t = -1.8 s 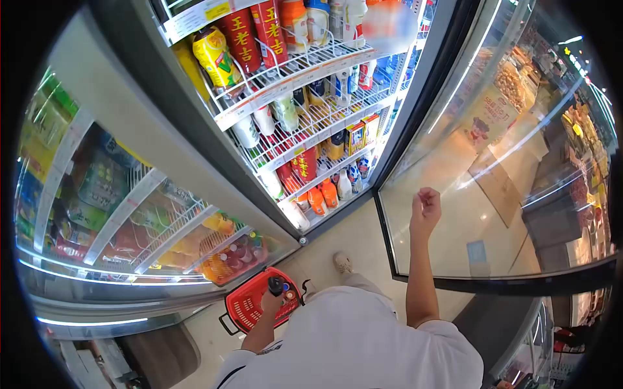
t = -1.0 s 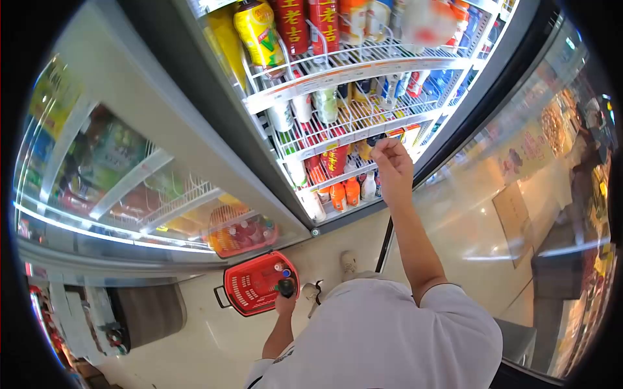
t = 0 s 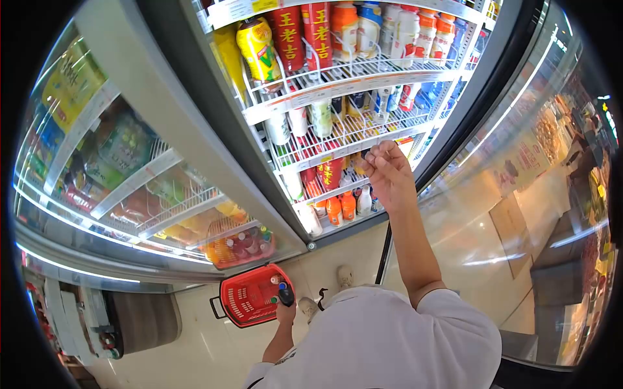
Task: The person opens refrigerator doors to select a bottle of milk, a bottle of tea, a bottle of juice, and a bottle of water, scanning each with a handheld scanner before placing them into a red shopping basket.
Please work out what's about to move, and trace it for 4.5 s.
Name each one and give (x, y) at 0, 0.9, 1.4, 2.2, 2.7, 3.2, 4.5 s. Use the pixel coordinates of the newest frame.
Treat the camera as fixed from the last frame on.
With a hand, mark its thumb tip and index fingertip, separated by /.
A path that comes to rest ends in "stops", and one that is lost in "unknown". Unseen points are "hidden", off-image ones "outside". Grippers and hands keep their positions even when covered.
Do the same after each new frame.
black handheld barcode scanner: (286, 296) (291, 288) (294, 296) (294, 300) (311, 274) (296, 304) (290, 280)
glass refrigerator door: (506, 214) (506, 214) (506, 214) (506, 214) (506, 214) (506, 214) (400, 113)
white milk bottle with blue label: (381, 102) (381, 102) (381, 102) (401, 111) (372, 217) (312, 258) (306, 290)
left hand: (295, 302)/(285, 301) (300, 294)/(291, 294) (304, 303)/(295, 302) (304, 306)/(295, 306) (319, 284)/(312, 279) (302, 312)/(297, 306) (306, 296)/(284, 248)
right hand: (379, 160)/(384, 152) (389, 146)/(392, 139) (384, 107)/(399, 97) (392, 108)/(406, 105) (381, 203)/(376, 206) (306, 249)/(308, 251) (310, 306)/(308, 290)

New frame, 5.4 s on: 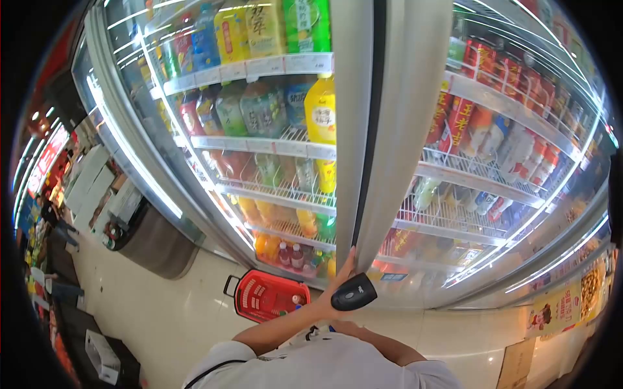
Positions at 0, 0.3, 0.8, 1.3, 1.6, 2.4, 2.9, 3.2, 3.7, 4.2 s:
black handheld barcode scanner: (353, 293) (341, 290) (295, 329) (240, 317) (207, 305) (184, 278) (186, 278) (194, 281) (221, 318) (231, 332)
glass refrigerator door: (482, 175) (473, 186) (443, 247) stops
white milk bottle with blue label: hidden hidden (310, 295) (253, 270) (224, 264) (177, 286) (179, 277) (194, 281) (287, 318) (308, 334)
left hand: (364, 306)/(351, 253) (350, 303)/(344, 266) (292, 340)/(290, 327) (239, 327)/(236, 314) (209, 313)/(207, 303) (185, 278)/(195, 281) (188, 274)/(199, 274) (197, 279)/(202, 278) (220, 324)/(220, 322) (229, 339)/(228, 336)
right hand: (334, 328)/(333, 327) (332, 331)/(334, 321) (304, 287)/(299, 291) (255, 250)/(239, 256) (224, 248)/(211, 251) (168, 299)/(163, 278) (167, 296)/(173, 279) (196, 281)/(191, 283) (278, 310)/(279, 316) (300, 333)/(302, 335)

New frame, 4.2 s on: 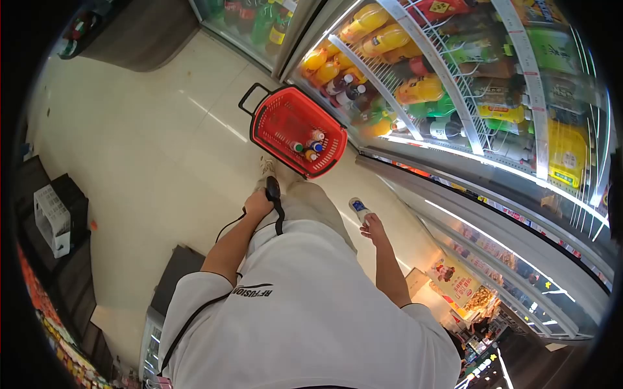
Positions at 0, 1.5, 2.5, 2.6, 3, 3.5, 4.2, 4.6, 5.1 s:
black handheld barcode scanner: (273, 190) (285, 232) (283, 225) (285, 222) (286, 214) (276, 195) (283, 180) (300, 191) (319, 204)
glass refrigerator door: (477, 224) (477, 224) (477, 224) (477, 224) (477, 224) (477, 224) (510, 240) (506, 227) (494, 263)
white milk bottle with blue label: (360, 211) (304, 132) (313, 138) stops
left hand: (271, 202)/(265, 195) (284, 241)/(279, 235) (284, 230)/(279, 226) (285, 229)/(280, 224) (286, 224)/(280, 217) (275, 209)/(268, 200) (280, 196)/(275, 182) unknown
right hand: (366, 216)/(365, 217) (303, 137)/(307, 138) (312, 139)/(311, 141) (310, 149)/(311, 151) (322, 179)/(324, 180) (323, 166)/(324, 170) (500, 236)/(501, 249) (505, 242)/(501, 243) (475, 289)/(474, 284)

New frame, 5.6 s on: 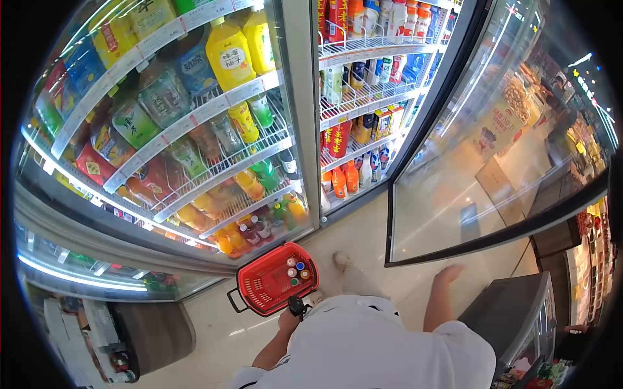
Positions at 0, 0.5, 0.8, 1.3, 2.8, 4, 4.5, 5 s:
black handheld barcode scanner: (296, 306) (305, 283) (313, 272) (318, 284) (347, 210) (353, 156) (284, 215) (248, 285)
glass refrigerator door: (492, 156) (494, 147) (494, 147) (494, 147) (494, 147) (406, 55) (376, 80) (419, 133)
pale green juice bottle: (333, 85) (333, 85) (333, 85) (335, 85) (380, 132) (340, 255) (328, 251) (262, 250)
left hand: (301, 314)/(293, 310) (311, 290)/(302, 288) (323, 277)/(311, 277) (329, 285)/(320, 288) (358, 235)/(349, 212) (360, 178)/(336, 126) (300, 231)/(284, 215) (258, 280)/(259, 278)
right hand: (457, 264)/(453, 260) (364, 198)/(367, 199) (353, 105)/(359, 101) (330, 77)/(345, 66) (407, 120)/(374, 103) (324, 251)/(315, 233) (320, 244)/(314, 234) (268, 254)/(260, 228)

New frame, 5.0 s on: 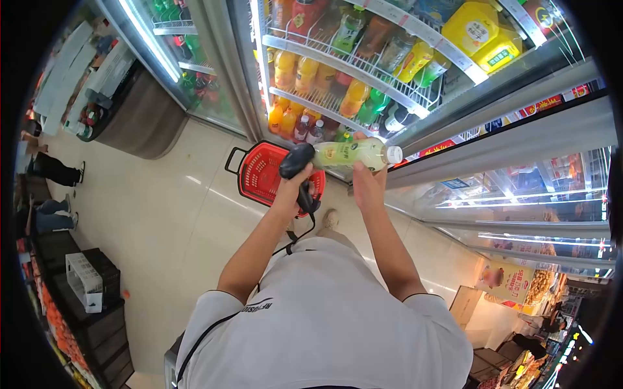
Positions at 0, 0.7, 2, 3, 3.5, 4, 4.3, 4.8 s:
black handheld barcode scanner: (297, 162) (249, 190) (289, 241) (289, 239) (271, 240) (232, 217) (278, 228) (284, 241)
glass refrigerator door: (511, 185) (511, 185) (511, 185) (511, 185) (511, 185) (511, 185) (511, 185) (550, 192)
pale green juice bottle: (352, 154) (284, 197) (291, 178) (293, 181) (297, 187) stops
left hand: (313, 169)/(311, 168) (260, 188)/(261, 189) (288, 248)/(284, 243) (288, 246)/(284, 240) (270, 250)/(266, 243) (238, 229)/(233, 225) (282, 239)/(276, 235) (290, 253)/(283, 246)
right hand: (357, 163)/(370, 138) (298, 203)/(293, 197) (285, 179)/(286, 175) (289, 178)/(289, 169) (322, 229)/(323, 227) (309, 189)/(309, 184) (399, 186)/(399, 183) (487, 175)/(488, 172)

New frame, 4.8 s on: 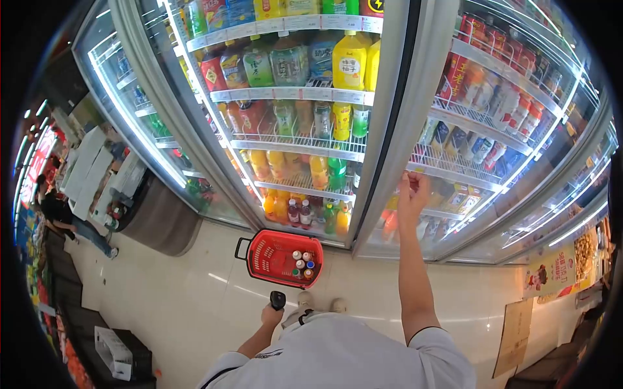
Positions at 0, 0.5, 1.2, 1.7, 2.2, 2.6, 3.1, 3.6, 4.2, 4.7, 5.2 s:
black handheld barcode scanner: (277, 301) (268, 309) (274, 293) (288, 282) (332, 265) (327, 280) (324, 271) (314, 281) (310, 272) (376, 230) (387, 216)
glass refrigerator door: (472, 146) (463, 170) (526, 271) (517, 287) (538, 257) (547, 240) stops
yellow-label tea bottle: hidden hidden (421, 72) (421, 72) (421, 72) (421, 72) (421, 72) (420, 68) (438, 92) (429, 175) (435, 178)
left hand: (283, 310)/(278, 305) (273, 318)/(268, 315) (275, 303)/(272, 298) (290, 291)/(286, 286) (336, 275)/(328, 272) (333, 286)/(325, 283) (329, 280)/(322, 277) (320, 289)/(313, 287) (318, 280)/(312, 278) (380, 243)/(378, 230) (396, 231)/(393, 227)
right hand: (406, 177)/(409, 174) (405, 189)/(400, 198) (447, 339)/(443, 338) (398, 311)/(400, 312) (436, 290)/(447, 293) (433, 285)/(443, 289) (452, 196)/(454, 193) (422, 61)/(439, 57) (425, 94)/(445, 88) (452, 163)/(439, 155) (452, 168)/(445, 159)

